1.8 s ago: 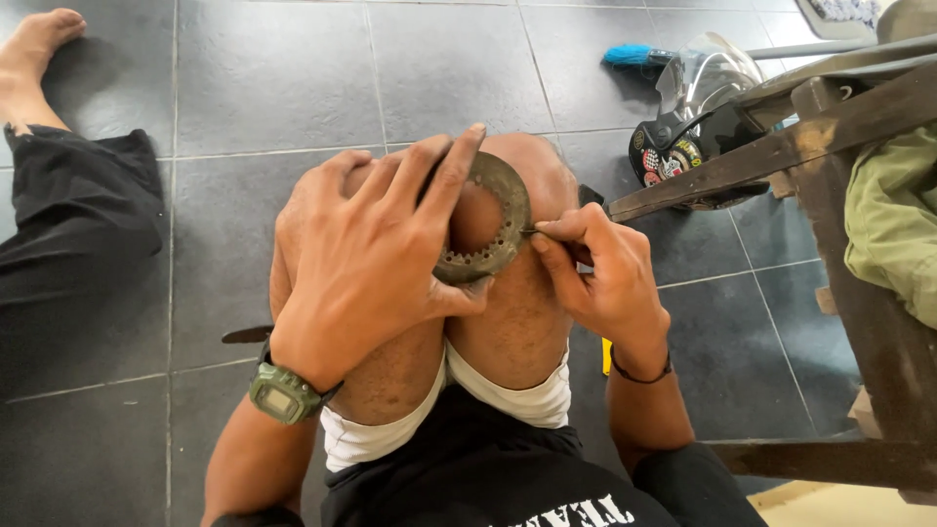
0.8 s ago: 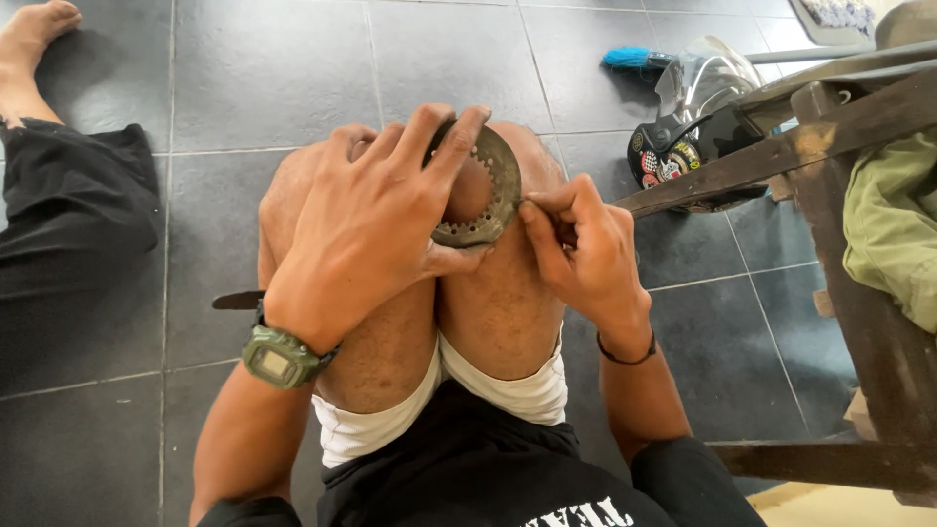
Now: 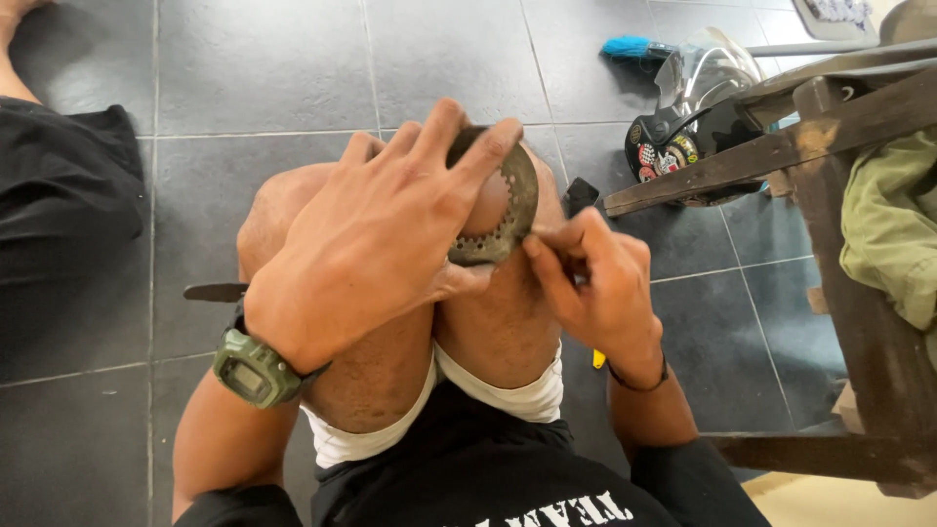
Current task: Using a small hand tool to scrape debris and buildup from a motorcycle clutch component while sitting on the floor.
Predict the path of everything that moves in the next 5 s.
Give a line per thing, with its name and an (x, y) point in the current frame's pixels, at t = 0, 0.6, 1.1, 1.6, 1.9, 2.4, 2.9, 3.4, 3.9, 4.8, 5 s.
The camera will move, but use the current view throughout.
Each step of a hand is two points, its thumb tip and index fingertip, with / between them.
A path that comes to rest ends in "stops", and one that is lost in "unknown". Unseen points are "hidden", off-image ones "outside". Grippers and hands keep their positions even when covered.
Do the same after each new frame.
small thin metal scraping tool: (536, 236) (535, 234) (536, 235) (534, 234) (531, 239) (529, 242) (534, 233) (546, 217) (547, 206) (540, 201) (538, 222)
left hand: (487, 277)/(507, 122) (492, 266)/(508, 117) (495, 267)/(504, 115) (497, 266)/(506, 114) (494, 264)/(506, 115) (496, 265)/(505, 114) (494, 261)/(503, 117) (492, 266)/(491, 118) stops
right hand: (532, 242)/(549, 250) (535, 241)/(559, 260) (533, 239)/(556, 258) (535, 241)/(556, 261) (531, 244)/(548, 258) (527, 247)/(543, 257) (533, 240)/(549, 255) (544, 223)/(559, 225) (548, 210)/(568, 230) (541, 205)/(557, 219) (533, 227)/(551, 236)

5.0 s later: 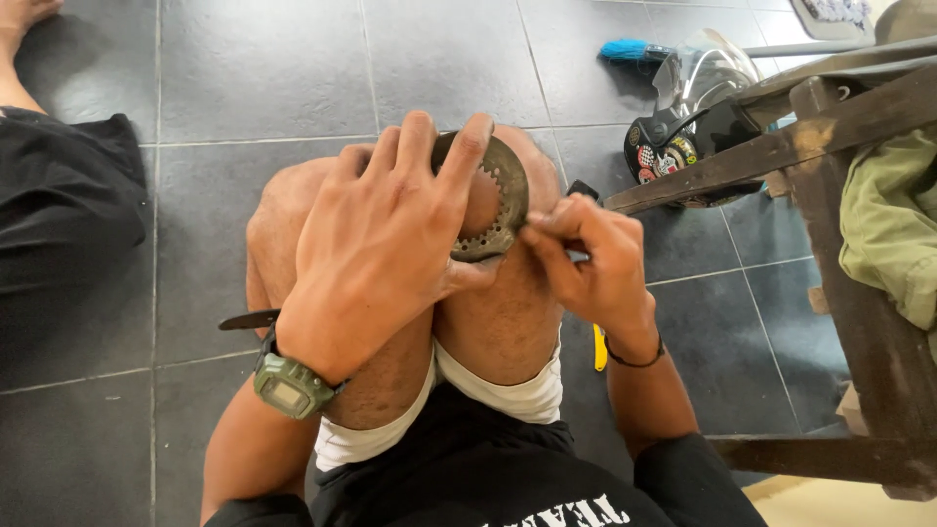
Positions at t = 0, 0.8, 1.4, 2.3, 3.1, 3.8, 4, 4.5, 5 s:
small thin metal scraping tool: (531, 224) (534, 220) (536, 212) (537, 204) (532, 192) (533, 220) (535, 216) (534, 228) (528, 240)
right hand: (526, 229)/(544, 238) (531, 224)/(546, 234) (533, 216)/(547, 229) (533, 205)/(549, 225) (530, 195)/(544, 218) (533, 225)/(541, 226) (549, 231)/(539, 212) (534, 234)/(536, 231) (530, 246)/(533, 243)

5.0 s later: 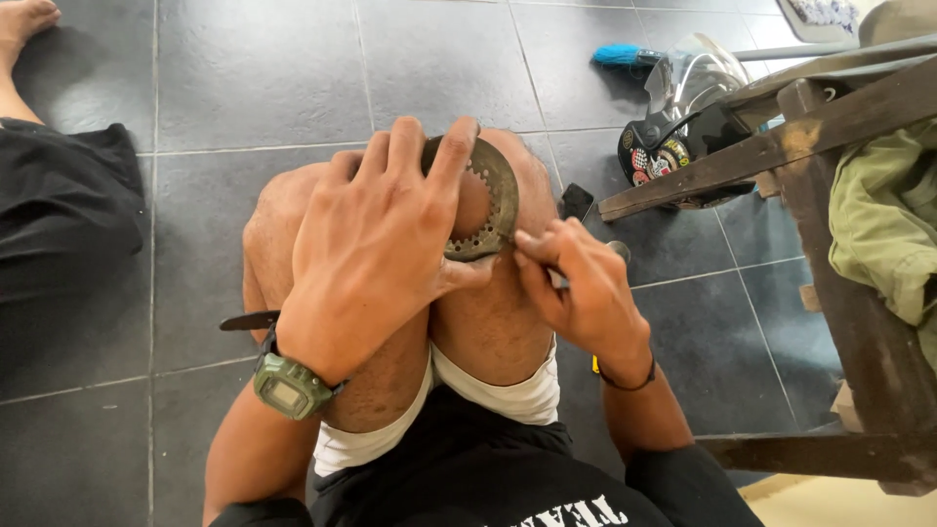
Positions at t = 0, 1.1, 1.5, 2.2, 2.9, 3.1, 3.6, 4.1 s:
small thin metal scraping tool: (521, 246) (525, 228) (513, 251) (522, 214) (517, 216) (514, 212) (521, 232) (517, 255)
left hand: (485, 271)/(461, 122) (480, 275)/(460, 120) (483, 277)/(462, 122) (483, 277)/(458, 118) (472, 296)/(466, 117) (463, 292)/(496, 109) (470, 281)/(475, 125) (473, 280)/(472, 127)
right hand: (523, 252)/(526, 249) (525, 237)/(526, 236) (523, 259)/(521, 262) (527, 222)/(525, 218) (525, 227)/(525, 230) (522, 226)/(522, 228) (527, 245)/(518, 234) (519, 264)/(516, 266)

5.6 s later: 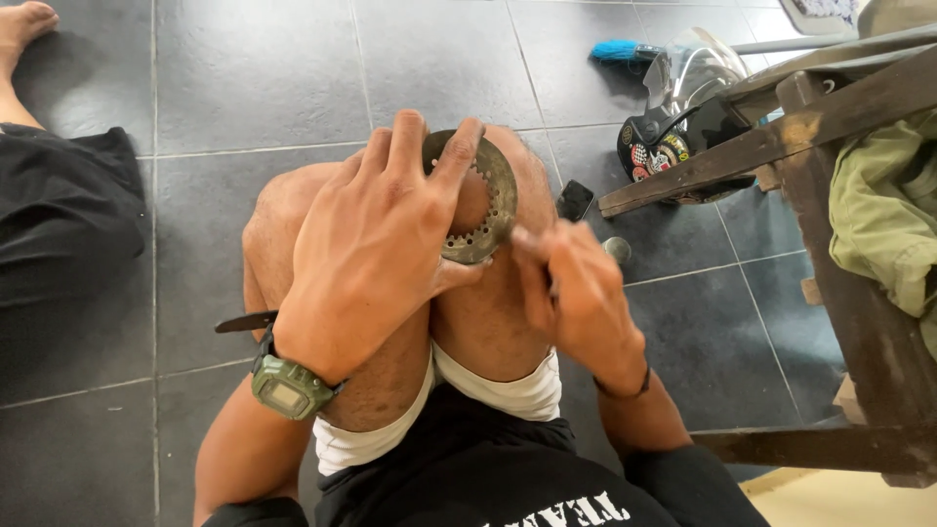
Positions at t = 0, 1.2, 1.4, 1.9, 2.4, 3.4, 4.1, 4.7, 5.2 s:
small thin metal scraping tool: (518, 242) (509, 255) (520, 210) (520, 228) (508, 262) (515, 221) (501, 258) (515, 200) (514, 229)
right hand: (522, 253)/(514, 238) (517, 269)/(517, 273) (528, 226)/(528, 219) (521, 240)/(527, 235) (506, 276)/(510, 274) (516, 238)/(519, 225) (506, 275)/(510, 272) (522, 219)/(526, 217) (517, 243)/(519, 238)

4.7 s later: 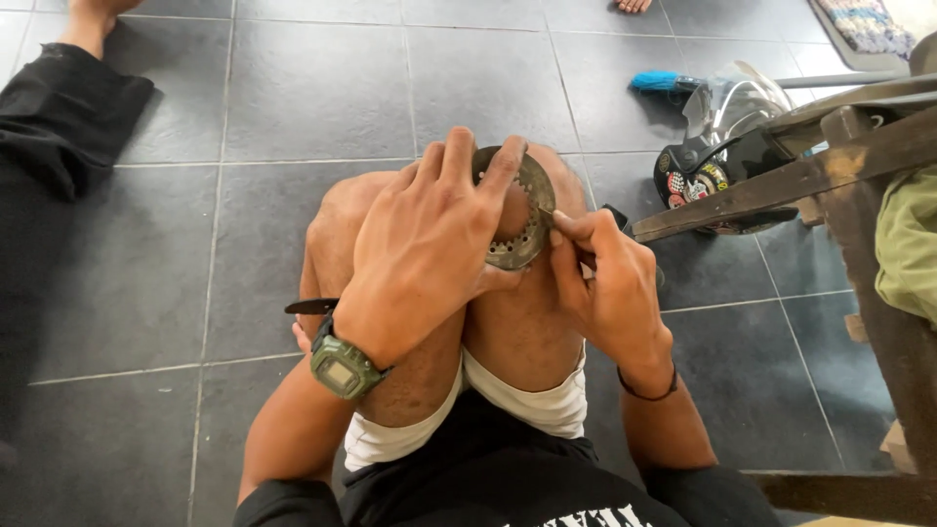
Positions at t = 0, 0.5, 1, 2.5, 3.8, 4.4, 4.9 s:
small thin metal scraping tool: (555, 217) (552, 243) (539, 269) (570, 218) (567, 212) (567, 208) (569, 223)
left hand: (509, 278)/(513, 139) (519, 272)/(511, 138) (517, 276)/(509, 137) (517, 274)/(513, 142) (533, 273)/(510, 127) stops
right hand: (560, 235)/(564, 233) (554, 257)/(557, 252) (541, 285)/(548, 282) (577, 228)/(576, 224) (571, 224)/(566, 206) (573, 218)/(570, 210) (574, 234)/(576, 234)

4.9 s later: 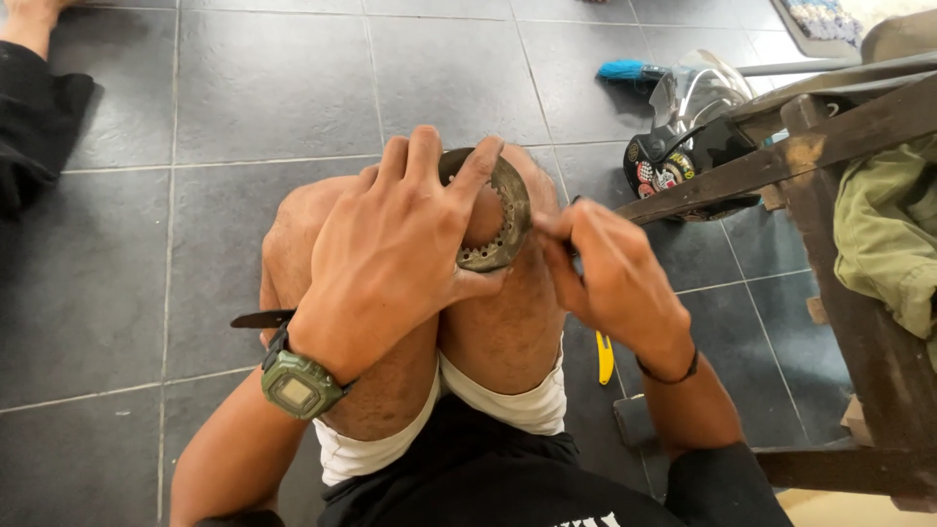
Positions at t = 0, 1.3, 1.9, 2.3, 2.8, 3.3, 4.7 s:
small thin metal scraping tool: (539, 225) (538, 218) (537, 235) (534, 244) (532, 239) (535, 232) (535, 199)
right hand: (544, 237)/(546, 237) (539, 228)/(550, 232) (541, 242)/(556, 253) (539, 253)/(546, 256) (540, 246)/(542, 246) (539, 242)/(542, 240) (543, 211)/(544, 208)

